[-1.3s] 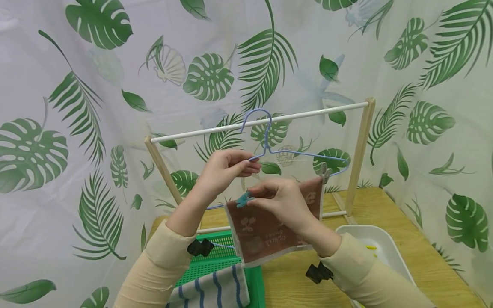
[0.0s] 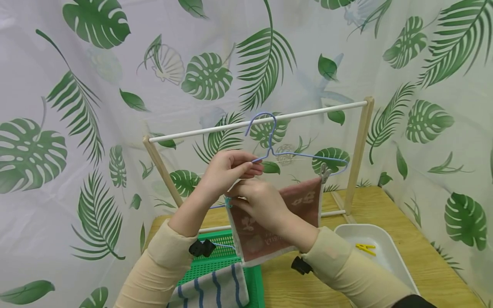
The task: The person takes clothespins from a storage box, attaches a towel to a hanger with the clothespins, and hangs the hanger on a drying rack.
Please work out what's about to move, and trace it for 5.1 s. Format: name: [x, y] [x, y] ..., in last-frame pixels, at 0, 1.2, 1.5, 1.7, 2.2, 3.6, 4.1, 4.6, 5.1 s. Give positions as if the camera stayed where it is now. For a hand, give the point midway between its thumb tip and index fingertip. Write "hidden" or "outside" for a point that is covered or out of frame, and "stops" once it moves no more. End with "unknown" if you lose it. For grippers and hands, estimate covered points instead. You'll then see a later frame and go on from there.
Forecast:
light blue clothespin: [229, 203] [228, 201] [227, 201] [225, 201] [222, 201] [220, 204] [219, 204] [220, 200] [224, 190]
blue wire hanger: [270, 153] [270, 153] [268, 153] [265, 153] [262, 156] [259, 160] [257, 159] [257, 155] [267, 149]
gray clothespin: [324, 175] [327, 175] [326, 176] [324, 176] [321, 181] [317, 186] [318, 186] [321, 185] [327, 183]
left hand: [264, 162] [264, 161] [262, 161] [260, 161] [257, 163] [254, 166] [253, 166] [253, 163] [243, 164]
right hand: [238, 195] [237, 196] [238, 195] [241, 194] [256, 179] [300, 155] [301, 164] [303, 162] [310, 158]

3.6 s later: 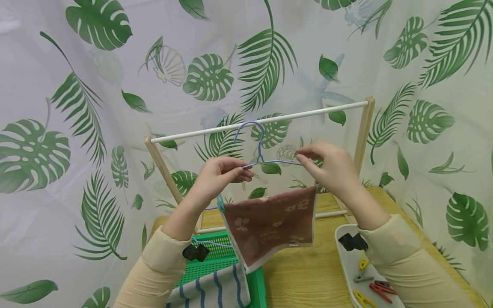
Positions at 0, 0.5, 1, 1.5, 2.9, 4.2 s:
light blue clothespin: [221, 204] [220, 204] [221, 200] [226, 190] [241, 178] [261, 168]
blue wire hanger: [260, 160] [258, 159] [258, 156] [268, 150] [271, 140] [278, 146]
reddish-brown floral towel: [271, 225] [271, 224] [275, 223] [278, 221] [292, 215] [300, 209]
gray clothespin: [318, 186] [319, 187] [322, 185] [328, 183] hidden hidden
left hand: [255, 166] [254, 166] [254, 164] [244, 165] [247, 155] [262, 157]
right hand: [301, 155] [302, 164] [304, 162] [311, 158] [313, 149] [314, 158]

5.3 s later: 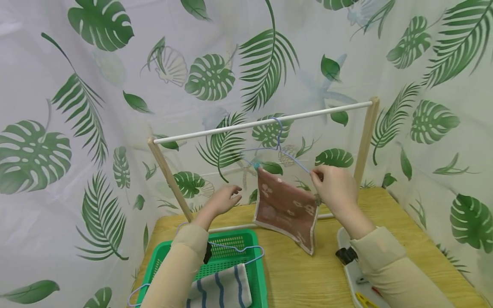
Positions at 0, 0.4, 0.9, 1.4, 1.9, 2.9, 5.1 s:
gray clothespin: [319, 197] [320, 194] [322, 187] stops
left hand: [250, 189] [240, 195] [224, 201] [205, 209] [193, 218] [176, 233] unknown
right hand: [314, 172] [322, 177] [339, 182] [353, 192] [366, 211] [386, 248] [365, 268]

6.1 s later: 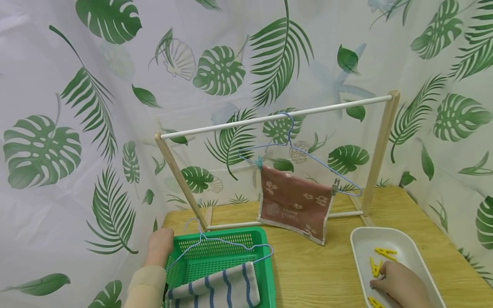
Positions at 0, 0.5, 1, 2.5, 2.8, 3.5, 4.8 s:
gray clothespin: [377, 281] [380, 278] [378, 277] [372, 267] [369, 263] [351, 250] [325, 246]
right hand: [372, 273] [372, 270] [368, 270] [369, 251] [368, 248] [350, 235] [324, 234]

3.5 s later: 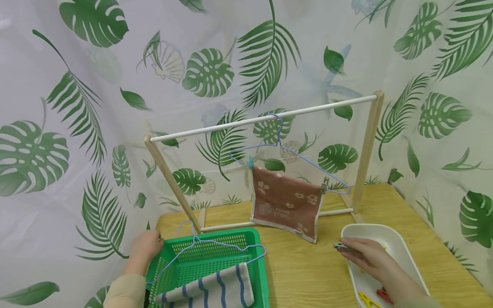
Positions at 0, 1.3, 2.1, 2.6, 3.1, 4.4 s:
gray clothespin: [341, 246] [316, 244] [316, 249] [319, 249] [321, 245] [317, 229]
blue wire hanger: [196, 240] [196, 240] [196, 239] [195, 237] [195, 231] [201, 212]
white towel with blue stripes: [208, 288] [208, 288] [208, 288] [209, 288] [208, 286] [204, 269]
left hand: [176, 234] [194, 245] [198, 247] [199, 243] [201, 239] [205, 221]
right hand: [340, 232] [315, 232] [315, 236] [320, 236] [321, 239] [322, 226]

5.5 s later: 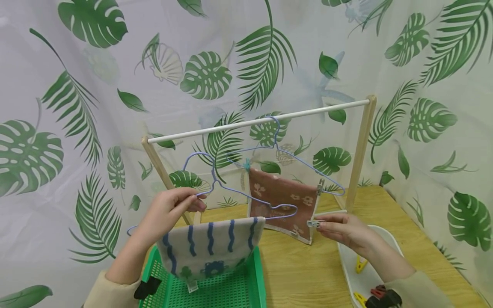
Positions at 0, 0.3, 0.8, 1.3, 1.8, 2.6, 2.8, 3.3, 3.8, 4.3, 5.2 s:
gray clothespin: [313, 223] [311, 218] [308, 209] [308, 200] [309, 201] [312, 200] [310, 202] [308, 202] [305, 199] [306, 195] [309, 198]
blue wire hanger: [216, 181] [221, 171] [231, 161] [236, 154] [245, 156] [247, 155] [248, 156] [251, 160] [256, 165] [254, 165] [252, 168]
white towel with blue stripes: [211, 246] [213, 239] [219, 234] [232, 225] [241, 233] [246, 227] [246, 229] [247, 228] [246, 226] [246, 225] [250, 228]
left hand: [213, 194] [217, 183] [224, 172] [228, 165] [236, 167] [239, 167] [240, 169] [242, 171] [244, 176] [244, 176] [242, 180]
right hand: [318, 216] [316, 211] [314, 203] [317, 195] [316, 195] [317, 201] [315, 203] [312, 200] [307, 197] [306, 189] [308, 199]

